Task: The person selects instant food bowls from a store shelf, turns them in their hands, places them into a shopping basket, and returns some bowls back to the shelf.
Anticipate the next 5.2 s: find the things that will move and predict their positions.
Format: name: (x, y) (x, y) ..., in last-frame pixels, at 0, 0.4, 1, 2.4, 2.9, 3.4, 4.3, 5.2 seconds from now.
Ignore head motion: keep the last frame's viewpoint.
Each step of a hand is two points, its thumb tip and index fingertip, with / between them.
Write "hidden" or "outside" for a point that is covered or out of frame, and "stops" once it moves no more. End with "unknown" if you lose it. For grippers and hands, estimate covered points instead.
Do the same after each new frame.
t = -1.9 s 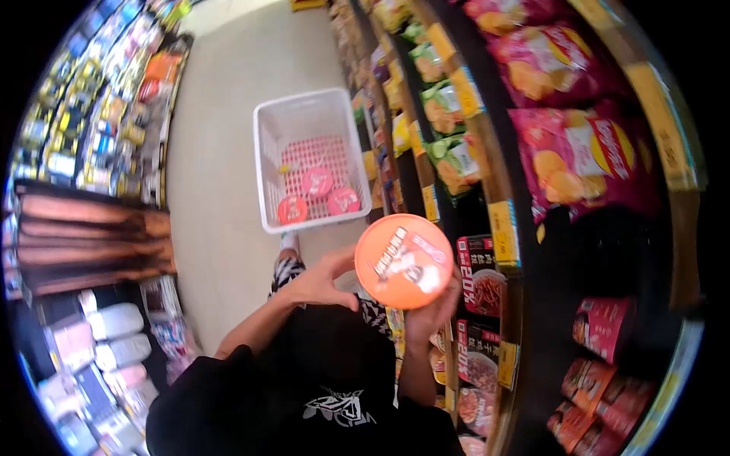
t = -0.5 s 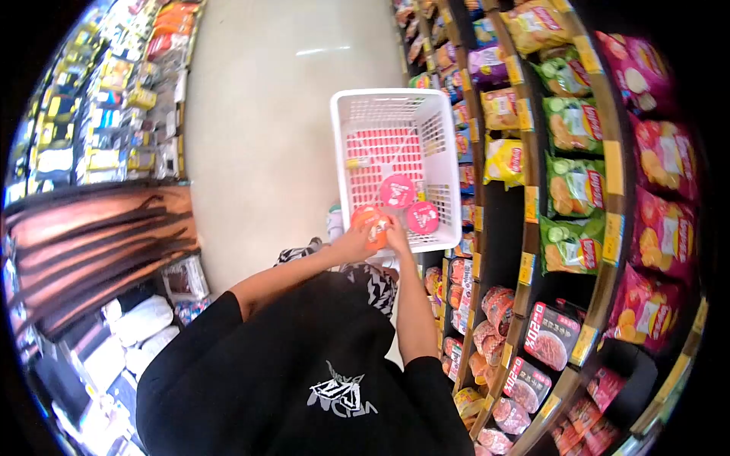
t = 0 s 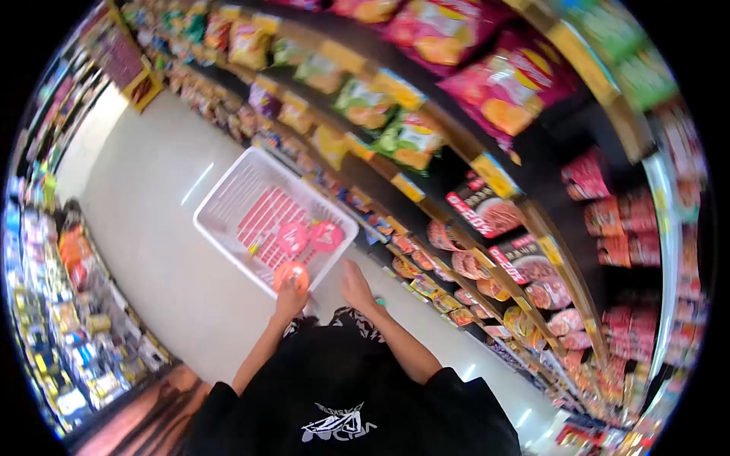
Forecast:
pink instant noodle bowl: (585, 176) (585, 176) (588, 172) (574, 209) (575, 209) (577, 215) (570, 222) (471, 298)
left hand: (310, 294)/(294, 275) (442, 300)/(447, 286) (587, 194)/(594, 159) (582, 233)/(572, 195) (579, 240)/(573, 193) (572, 246)/(575, 193) (570, 250)/(579, 197) (457, 336)/(459, 269)
right hand: (342, 278)/(344, 258) (542, 307)/(548, 305) (593, 210)/(615, 194) (578, 245)/(591, 243) (577, 248)/(592, 244) (573, 250)/(589, 247) (572, 257)/(592, 250) (496, 315)/(503, 291)

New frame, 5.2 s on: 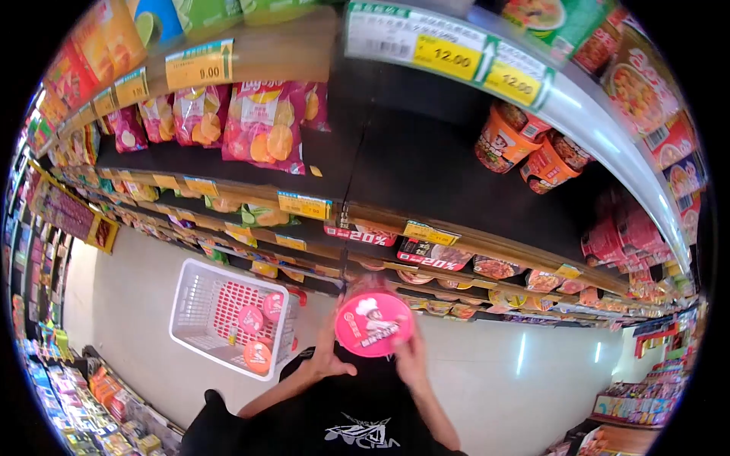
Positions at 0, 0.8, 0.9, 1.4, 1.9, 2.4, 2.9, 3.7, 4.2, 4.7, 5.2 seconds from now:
pink instant noodle bowl: (373, 324) (359, 317) (358, 317) (365, 314) (364, 313) (283, 317) (255, 318) (235, 322) stops
red tomato noodle bowl: (524, 120) (524, 120) (524, 120) (524, 120) (524, 120) (524, 120) (524, 120) (524, 120) (524, 120) (524, 120) (538, 130)
left hand: (357, 372)/(337, 304) (342, 338)/(328, 317) (343, 339)/(326, 319) (360, 338)/(341, 322) (355, 337)/(333, 321) (267, 334)/(251, 324) (239, 326)/(233, 328) (237, 327)/(218, 326) (366, 325)/(343, 281) (546, 185)/(530, 136) (547, 117)/(524, 87)
right hand: (390, 337)/(404, 303) (365, 340)/(365, 304) (367, 340)/(364, 307) (383, 327)/(381, 304) (372, 330)/(366, 311) (281, 328)/(277, 307) (251, 319)/(251, 306) (292, 318)/(293, 299) (362, 311)/(365, 279) (530, 247)/(555, 213) (532, 147)/(549, 126)

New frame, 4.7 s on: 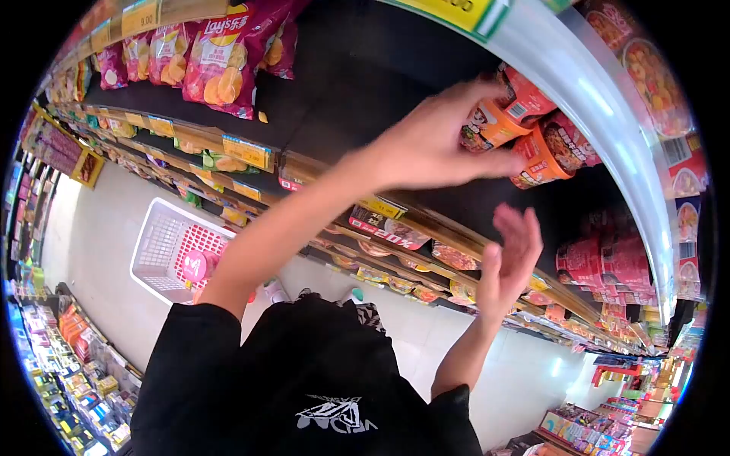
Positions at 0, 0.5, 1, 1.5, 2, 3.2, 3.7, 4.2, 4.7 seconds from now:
red tomato noodle bowl: (525, 96) (522, 108) (492, 116) (339, 174) (250, 204) (251, 203) (245, 207) (246, 205) (231, 208)
left hand: (515, 167)/(507, 106) (537, 94)/(519, 60) (477, 55)/(481, 61) (269, 234)/(302, 148) (204, 303)/(210, 170) (233, 324)/(200, 171) (196, 295)/(207, 178) (206, 288)/(212, 176) (205, 269)/(207, 183)
right hand: (486, 242)/(526, 209) (515, 128)/(543, 111) (453, 157)/(532, 142) (322, 251)/(405, 175) (253, 271)/(308, 183) (265, 267)/(324, 183) (265, 273)/(321, 185) (266, 270)/(320, 183) (267, 293)/(305, 184)

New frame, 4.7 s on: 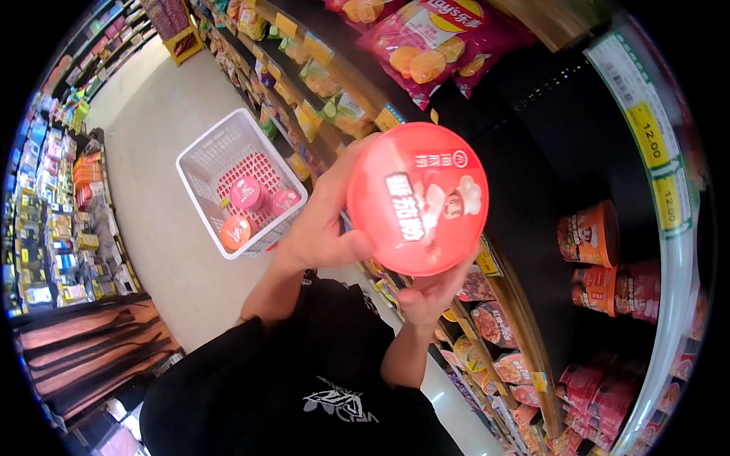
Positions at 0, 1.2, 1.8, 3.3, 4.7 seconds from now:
red tomato noodle bowl: (417, 198) (269, 190) (277, 196) stops
orange instant noodle bowl: (587, 235) (587, 235) (587, 235) (590, 241) (542, 297)
left hand: (371, 246)/(381, 146) (262, 199)/(260, 197) (277, 213)/(277, 214) (558, 278)/(570, 234) (489, 325)/(531, 249)
right hand: (396, 295)/(464, 213) (276, 187)/(284, 174) (275, 210)/(284, 193) (588, 256)/(615, 259) (512, 333)/(539, 340)

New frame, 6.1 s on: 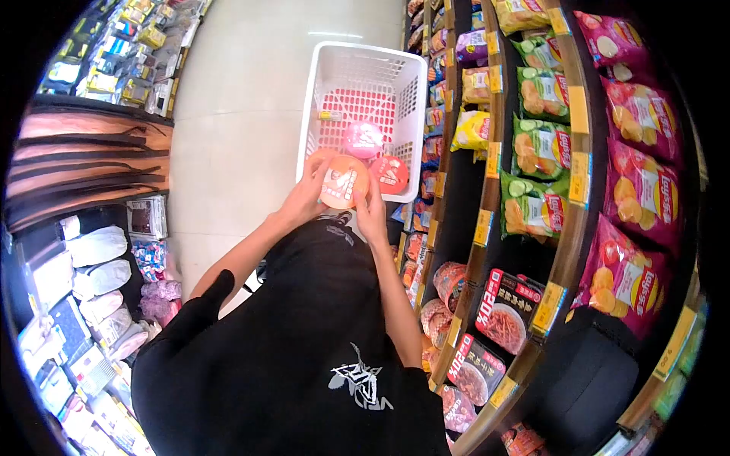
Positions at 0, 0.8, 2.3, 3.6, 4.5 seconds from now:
orange instant noodle bowl: (342, 181) (327, 166) stops
left hand: (333, 206)/(330, 156) (326, 191)/(315, 155) outside outside outside/(496, 455)
right hand: (356, 191)/(366, 171) (335, 183)/(350, 160) outside outside outside/(467, 450)

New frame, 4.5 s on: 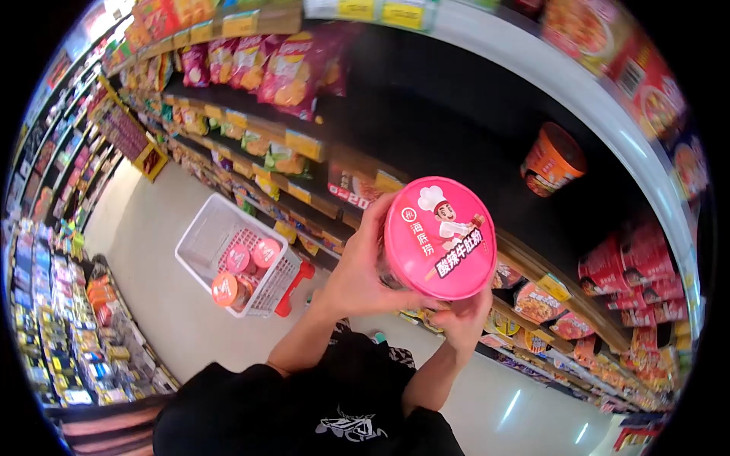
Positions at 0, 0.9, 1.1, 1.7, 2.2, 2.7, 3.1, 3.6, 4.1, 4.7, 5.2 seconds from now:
pink instant noodle bowl: (439, 239) (268, 256) (238, 245) (228, 251) stops
orange instant noodle bowl: (552, 160) (552, 160) (552, 160) (552, 160) (552, 160) (552, 160) (552, 160) (551, 160) (534, 155) (481, 155) (486, 156)
left hand: (433, 305)/(399, 190) (261, 265)/(249, 254) (229, 250)/(223, 245) (219, 255)/(216, 253) (217, 251)/(215, 252) (222, 255)/(217, 255) (222, 237)/(209, 227) (382, 181)/(391, 135) (431, 155)/(427, 125) (424, 194)/(428, 133) (420, 198)/(421, 134)
right hand: (425, 315)/(467, 245) (277, 260)/(283, 242) (251, 251)/(255, 233) (238, 255)/(237, 239) (238, 256)/(242, 239) (236, 253)/(245, 239) (292, 248)/(299, 238) (531, 158)/(557, 144) (520, 158)/(547, 141) (450, 183)/(509, 153) (457, 185)/(484, 178)

